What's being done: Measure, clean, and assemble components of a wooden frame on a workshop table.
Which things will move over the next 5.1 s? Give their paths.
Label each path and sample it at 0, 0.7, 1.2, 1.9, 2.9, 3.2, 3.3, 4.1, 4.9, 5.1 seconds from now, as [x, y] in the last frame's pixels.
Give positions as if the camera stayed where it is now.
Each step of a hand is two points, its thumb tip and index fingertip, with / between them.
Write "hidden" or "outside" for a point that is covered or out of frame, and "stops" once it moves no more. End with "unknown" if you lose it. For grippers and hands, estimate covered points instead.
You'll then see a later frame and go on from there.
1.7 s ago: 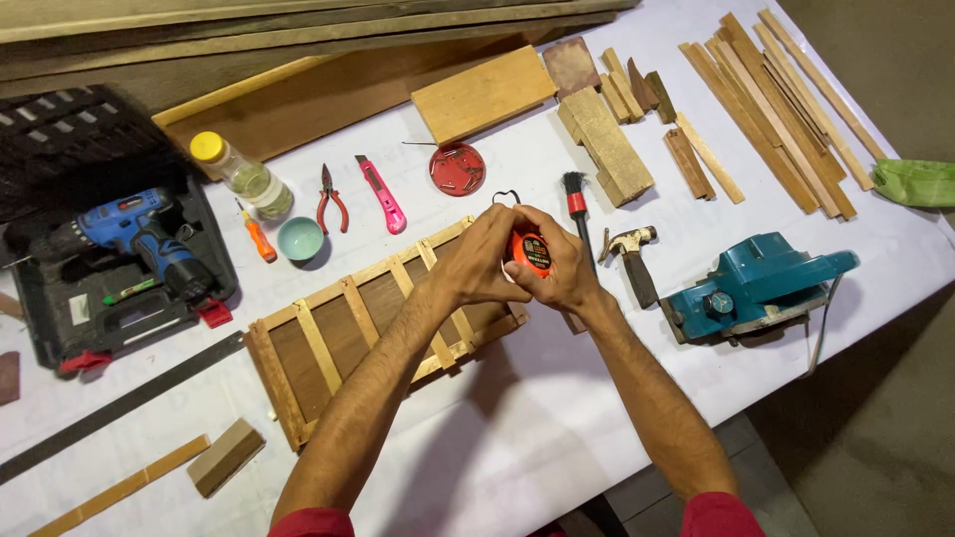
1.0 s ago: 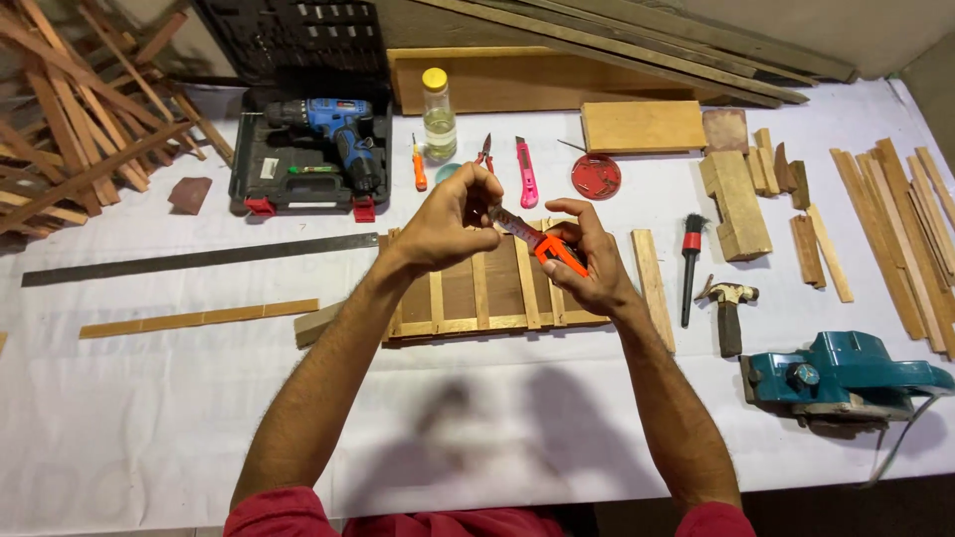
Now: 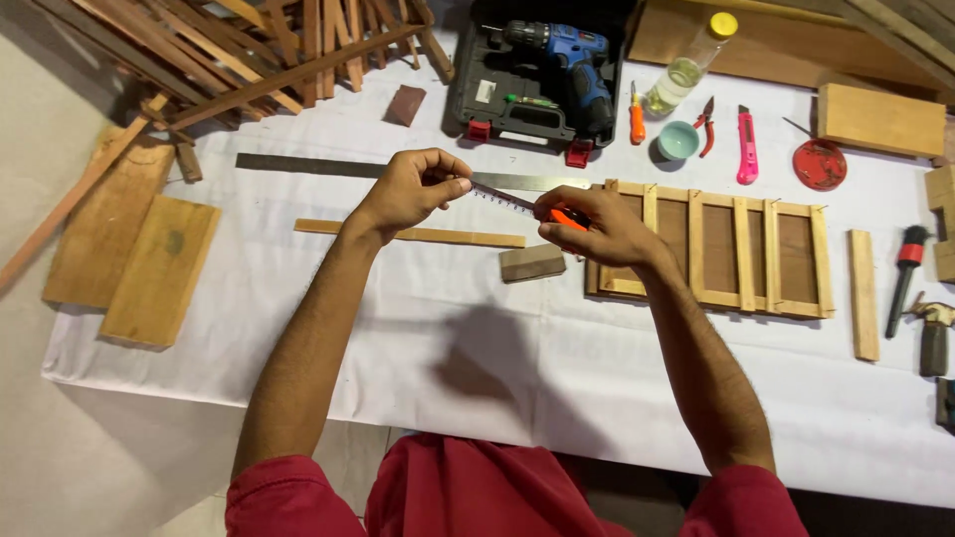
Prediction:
orange tape measure: [569, 221] [470, 233] [429, 219] [418, 217] [581, 241] [589, 239] [591, 234] [531, 215] [347, 219] [302, 223]
long thin wooden strip: [410, 234] [419, 226] [452, 223] [458, 231] [472, 227] stops
left hand: [469, 187]/[470, 180] [332, 218]/[325, 205] [346, 208]/[337, 181] [353, 202]/[350, 196] [361, 202]/[360, 194] [364, 200]/[363, 191] [365, 198]/[364, 189] [355, 194]/[352, 189] [346, 247]/[322, 202] [307, 244]/[267, 200]
right hand: [545, 228]/[541, 216] [446, 229]/[453, 227] [400, 211]/[410, 215] [383, 202]/[395, 209] [558, 226]/[571, 227] [565, 218]/[576, 223] [567, 215]/[581, 223] [505, 196]/[518, 204] [315, 233]/[344, 198] [275, 240]/[286, 201]

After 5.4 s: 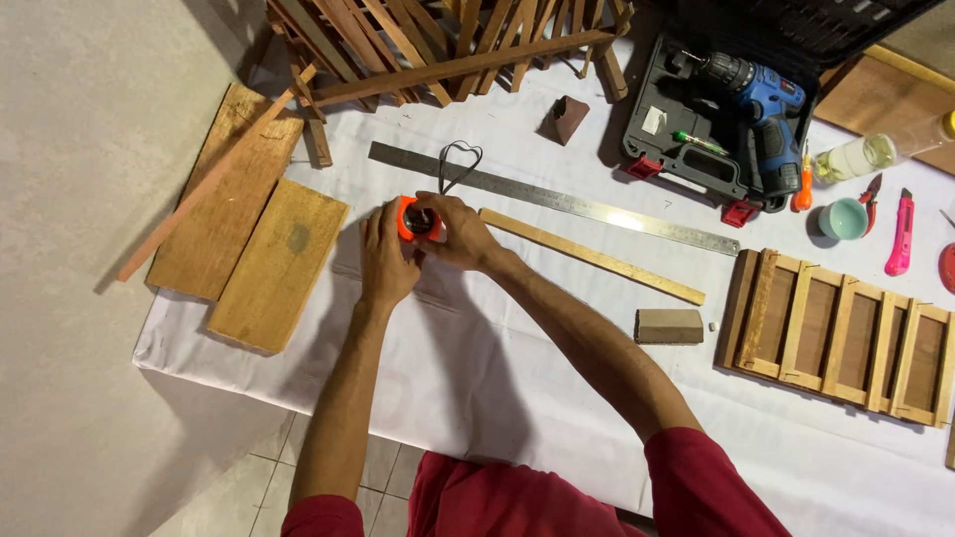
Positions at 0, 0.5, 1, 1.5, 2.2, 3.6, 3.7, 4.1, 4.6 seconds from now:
orange tape measure: [418, 219] [406, 199] stops
long thin wooden strip: [592, 257] [592, 257] [566, 241] [572, 226] [660, 194] [569, 264] [575, 261] stops
left hand: [424, 249]/[399, 196] [512, 235]/[506, 186] [644, 279]/[660, 250] [660, 263]/[678, 260] [715, 243]/[717, 196] [613, 273]/[609, 248] [621, 272]/[616, 245] [673, 304]/[673, 283] [676, 331]/[681, 303]
right hand: [418, 247]/[416, 206] [521, 221]/[532, 198] [679, 279]/[684, 268] [693, 285]/[704, 258] [698, 292]/[704, 286] [609, 293]/[614, 276] [621, 291]/[622, 273] [704, 308]/[703, 293] [704, 329]/[711, 320]

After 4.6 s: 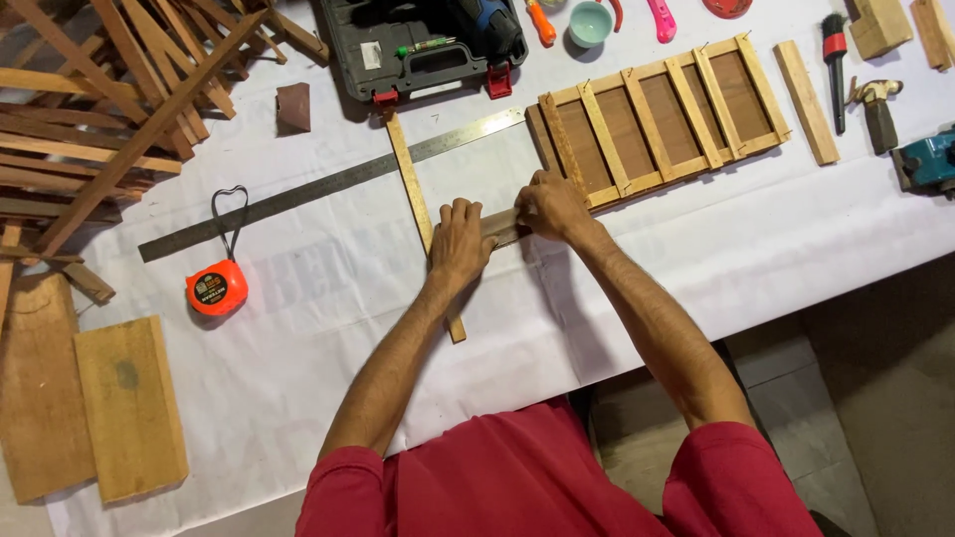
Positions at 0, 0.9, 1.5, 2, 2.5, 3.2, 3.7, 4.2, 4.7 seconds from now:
gray-brown sanding block: [504, 227] [397, 228] [364, 156] [379, 178] [397, 240] [381, 176] [364, 136] [387, 194] [400, 242]
left hand: [493, 241]/[481, 216] [390, 264]/[400, 241] [362, 200]/[373, 178] [369, 210]/[383, 181] [378, 269]/[400, 236] [365, 216]/[385, 182] [355, 181]/[374, 151] [365, 231]/[393, 197] [379, 271]/[403, 237]
right hand: [521, 220]/[521, 209] [441, 241]/[410, 222] [400, 180]/[382, 158] [411, 198]/[390, 172] [437, 245]/[406, 223] [419, 197]/[395, 174] [401, 160]/[378, 139] [424, 207]/[398, 187] [442, 241]/[409, 226]

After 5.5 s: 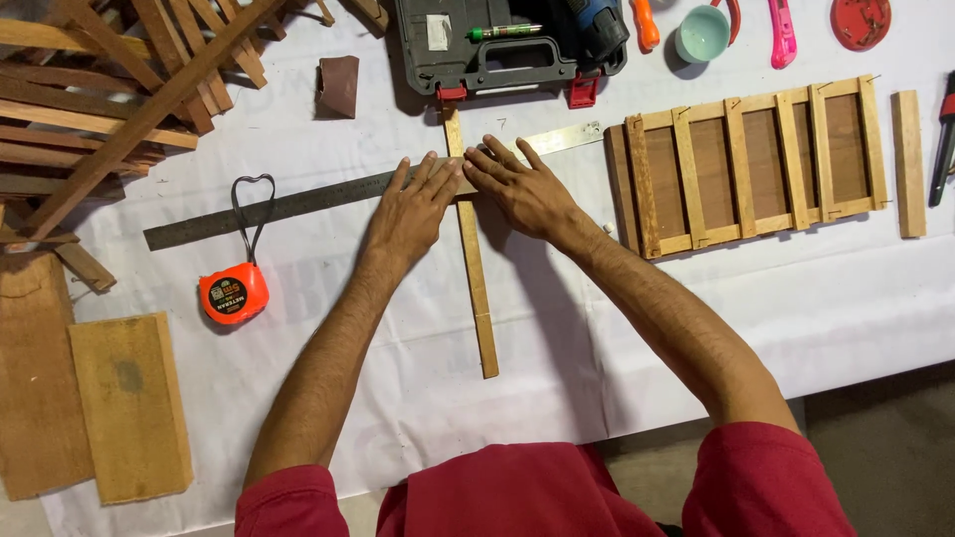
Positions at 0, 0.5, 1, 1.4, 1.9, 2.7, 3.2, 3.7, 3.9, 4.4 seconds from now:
gray-brown sanding block: [463, 179] [465, 208] [477, 288] [476, 268] [468, 184] [498, 283] [582, 305] [591, 225] [582, 220] [577, 228]
left hand: [424, 202]/[456, 170] [428, 235]/[458, 201] [438, 317]/[469, 284] [435, 296]/[469, 262] [428, 209]/[459, 177] [472, 302]/[492, 284] [576, 259]/[546, 255] [592, 232]/[575, 202] [587, 229]/[561, 189] [567, 240]/[549, 206]
right hand: [488, 191]/[464, 162] [496, 214]/[467, 189] [513, 296]/[478, 271] [514, 274]/[480, 251] [502, 191]/[470, 167] [536, 300]/[513, 274] [599, 324]/[595, 323] [605, 242]/[608, 241] [596, 232]/[613, 219] [588, 234]/[599, 226]

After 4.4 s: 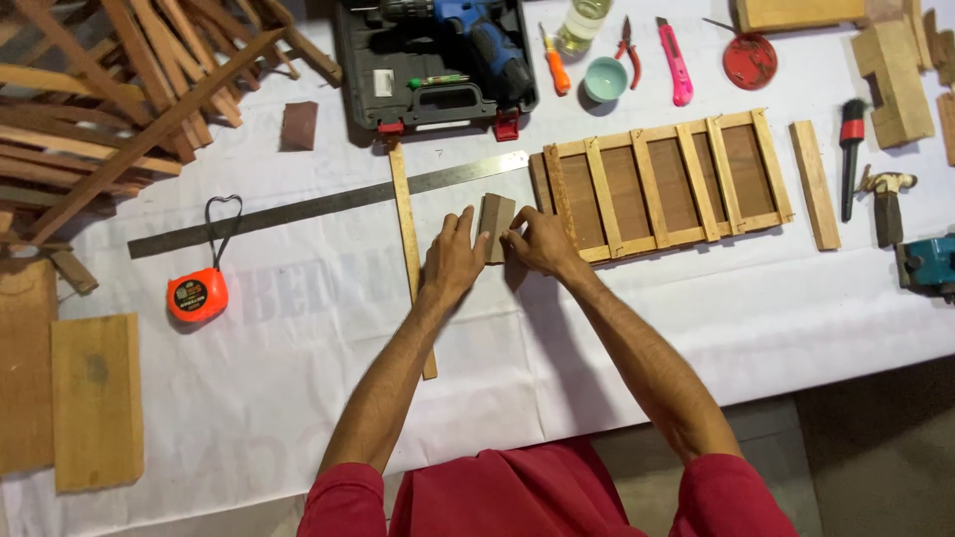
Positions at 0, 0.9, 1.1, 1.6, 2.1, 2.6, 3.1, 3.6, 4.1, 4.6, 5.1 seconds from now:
long thin wooden strip: [412, 261] [356, 277] [348, 281] [419, 242] [582, 215] [637, 211] [636, 214] [653, 221] [649, 208] stops
black brush with red collar: [849, 158] [849, 158] [849, 158] [849, 158] [849, 158] [849, 158] [849, 158] [849, 158] [849, 158] [861, 177] [850, 183]
left hand: [486, 237]/[468, 208] [353, 317]/[331, 311] [338, 317]/[317, 310] [415, 275]/[401, 257] [587, 240]/[587, 217] [637, 220]/[634, 210] [637, 222]/[636, 214] [687, 220]/[675, 198] [822, 189]/[834, 158] [862, 169]/[880, 137] [852, 164]/[872, 136]
right hand: [506, 232]/[517, 228] [372, 277]/[352, 271] [363, 271]/[345, 263] [463, 252]/[455, 241] [653, 226]/[647, 206] [703, 213]/[702, 198] [698, 212]/[699, 204] [733, 217]/[731, 206] [877, 200]/[882, 189] [878, 180]/[892, 166] [871, 180]/[883, 176]

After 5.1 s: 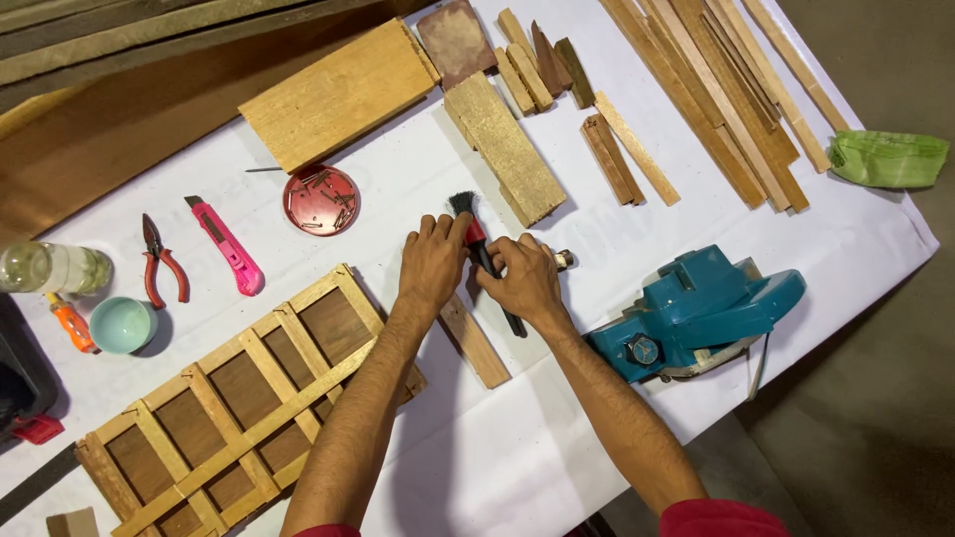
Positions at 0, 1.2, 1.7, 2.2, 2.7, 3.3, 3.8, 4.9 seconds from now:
black brush with red collar: [486, 263] [400, 325] [203, 527] outside [163, 477] [313, 413] [354, 431] [262, 439]
left hand: [464, 252]/[463, 215] [378, 341]/[346, 329] outside outside outside [347, 484]/[255, 457] [383, 494]/[294, 471] [299, 506]/[209, 484]
right hand: [482, 270]/[492, 261] [432, 370]/[436, 344] outside outside [134, 501]/[146, 493] [279, 437]/[285, 435] [324, 466]/[314, 441] [238, 465]/[233, 452]

